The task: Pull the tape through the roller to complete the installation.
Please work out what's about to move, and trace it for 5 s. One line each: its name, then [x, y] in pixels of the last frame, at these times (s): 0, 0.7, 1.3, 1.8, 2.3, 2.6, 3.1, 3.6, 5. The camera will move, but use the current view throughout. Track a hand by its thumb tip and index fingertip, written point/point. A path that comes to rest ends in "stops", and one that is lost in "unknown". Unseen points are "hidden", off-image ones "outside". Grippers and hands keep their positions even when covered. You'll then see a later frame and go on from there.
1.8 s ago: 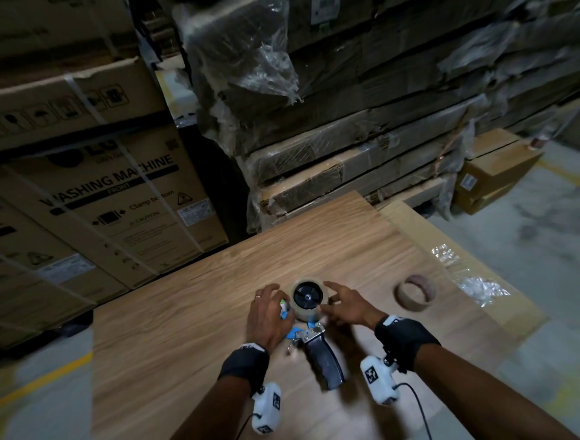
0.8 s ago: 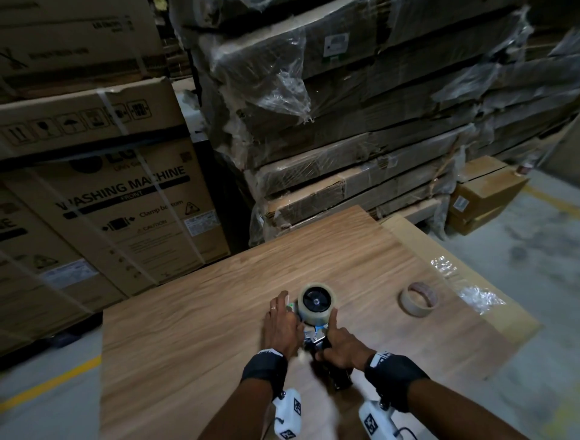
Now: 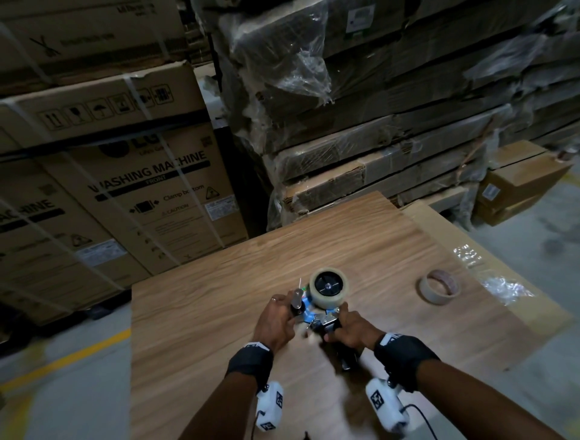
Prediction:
tape dispenser gun with clear tape roll: [323, 314] [321, 301] [320, 301] [320, 300] [325, 314] [325, 315] [319, 301] [324, 298] [335, 292]
left hand: [299, 321]/[302, 306] [287, 316]/[297, 293] [285, 312]/[292, 291] [286, 315]/[294, 294] [289, 325]/[294, 324] [291, 320]/[295, 320] [288, 302]/[287, 302] [285, 298]/[289, 298] [288, 292]/[293, 291]
right hand: [321, 337]/[345, 305] [312, 326]/[313, 309] [312, 323]/[313, 318] [310, 316]/[317, 316] [327, 333]/[347, 320] [321, 344]/[329, 341] [320, 316]/[321, 319] [328, 312]/[326, 318] [344, 309]/[343, 312]

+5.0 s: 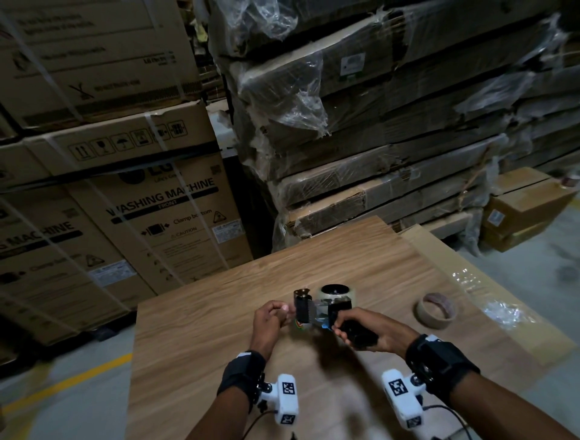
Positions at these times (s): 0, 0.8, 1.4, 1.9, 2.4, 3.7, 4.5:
tape dispenser gun with clear tape roll: [327, 311] [336, 316] [316, 331] [303, 335] [306, 343] [319, 372] [315, 361]
left hand: [283, 312]/[288, 311] [286, 342]/[294, 322] [297, 360]/[290, 327] [292, 362]/[282, 332] [296, 387]/[284, 339] [303, 388]/[294, 349] [303, 394]/[288, 357]
right hand: [335, 328]/[335, 331] [339, 350]/[341, 351] [316, 369]/[322, 371] [305, 370]/[313, 363] [309, 377]/[322, 376] [319, 406]/[328, 417] [315, 400]/[330, 395]

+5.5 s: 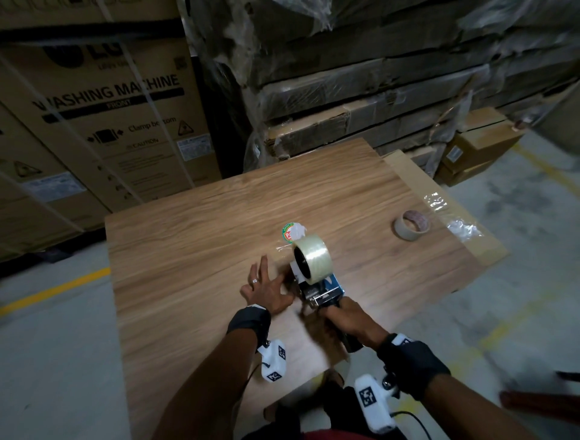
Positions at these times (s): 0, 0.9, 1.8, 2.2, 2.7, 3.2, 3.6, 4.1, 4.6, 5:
tape dispenser gun with clear tape roll: [318, 283] [320, 284] [337, 312] [322, 301] [317, 296] [340, 317] [349, 317] [352, 295] [344, 270] [335, 259]
left hand: [295, 293]/[289, 274] [305, 323]/[285, 271] [309, 333]/[299, 289] [324, 330]/[311, 301] [316, 329]/[308, 293] [322, 346]/[318, 320] [328, 350]/[310, 298] [305, 322]/[300, 297] [292, 279]/[292, 269] [284, 253]/[294, 254]
right hand: [321, 312]/[322, 317] [326, 314]/[334, 325] [346, 350]/[357, 359] [338, 328]/[337, 286] [331, 320]/[329, 294] [351, 337]/[352, 309] [360, 337]/[356, 307] [374, 308]/[363, 282] [367, 284]/[360, 264] [352, 281]/[345, 270]

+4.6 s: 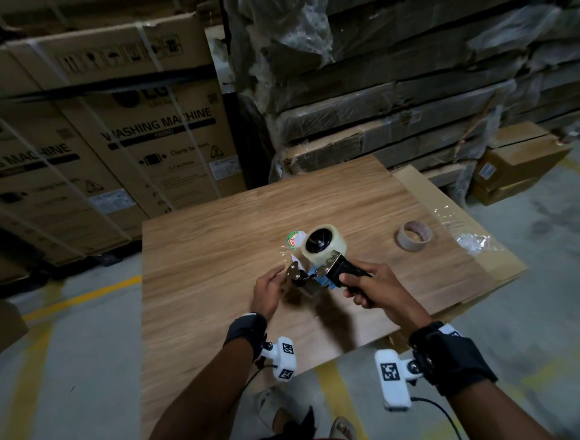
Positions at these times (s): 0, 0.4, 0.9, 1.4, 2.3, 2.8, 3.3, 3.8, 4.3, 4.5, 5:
tape dispenser gun with clear tape roll: [324, 266] [319, 257] [316, 258] [308, 244] [322, 219] [332, 215] [334, 211] [331, 213] [334, 212] stops
left hand: [285, 277]/[288, 269] [279, 253]/[288, 255] [286, 254]/[287, 248] [271, 238]/[272, 237] [292, 221]/[292, 217] [301, 219]/[303, 217] [299, 214]/[295, 205] [300, 217]/[300, 211] [301, 219]/[304, 209] [301, 216]/[304, 209] [306, 216]/[309, 214]
right hand: [344, 279]/[341, 262] [332, 276]/[328, 268] [331, 287]/[333, 275] [321, 269]/[321, 263] [336, 239]/[335, 234] [345, 234]/[344, 230] [347, 229]/[348, 226] [344, 233]/[344, 227] [346, 233]/[344, 225] stops

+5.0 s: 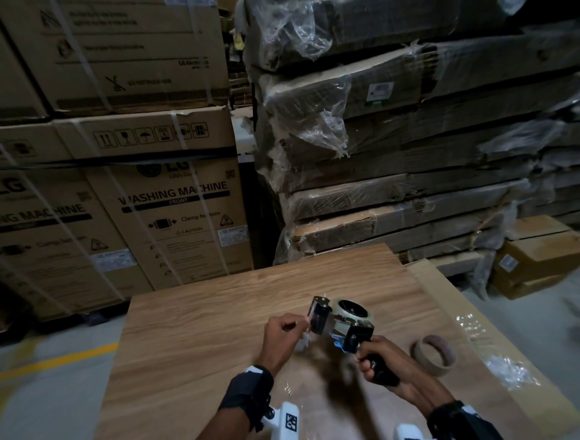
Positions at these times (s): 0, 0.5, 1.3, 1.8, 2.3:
tape dispenser gun with clear tape roll: [344, 327] [341, 327] [338, 328] [337, 302] [325, 287]
left hand: [308, 324]/[311, 322] [302, 318]/[305, 320] [298, 311]/[300, 314] [252, 338]/[262, 341] [235, 326]/[242, 334]
right hand: [357, 360]/[355, 350] [354, 356]/[356, 350] [357, 355]/[356, 350] [342, 329]/[341, 328] [325, 308]/[337, 296]

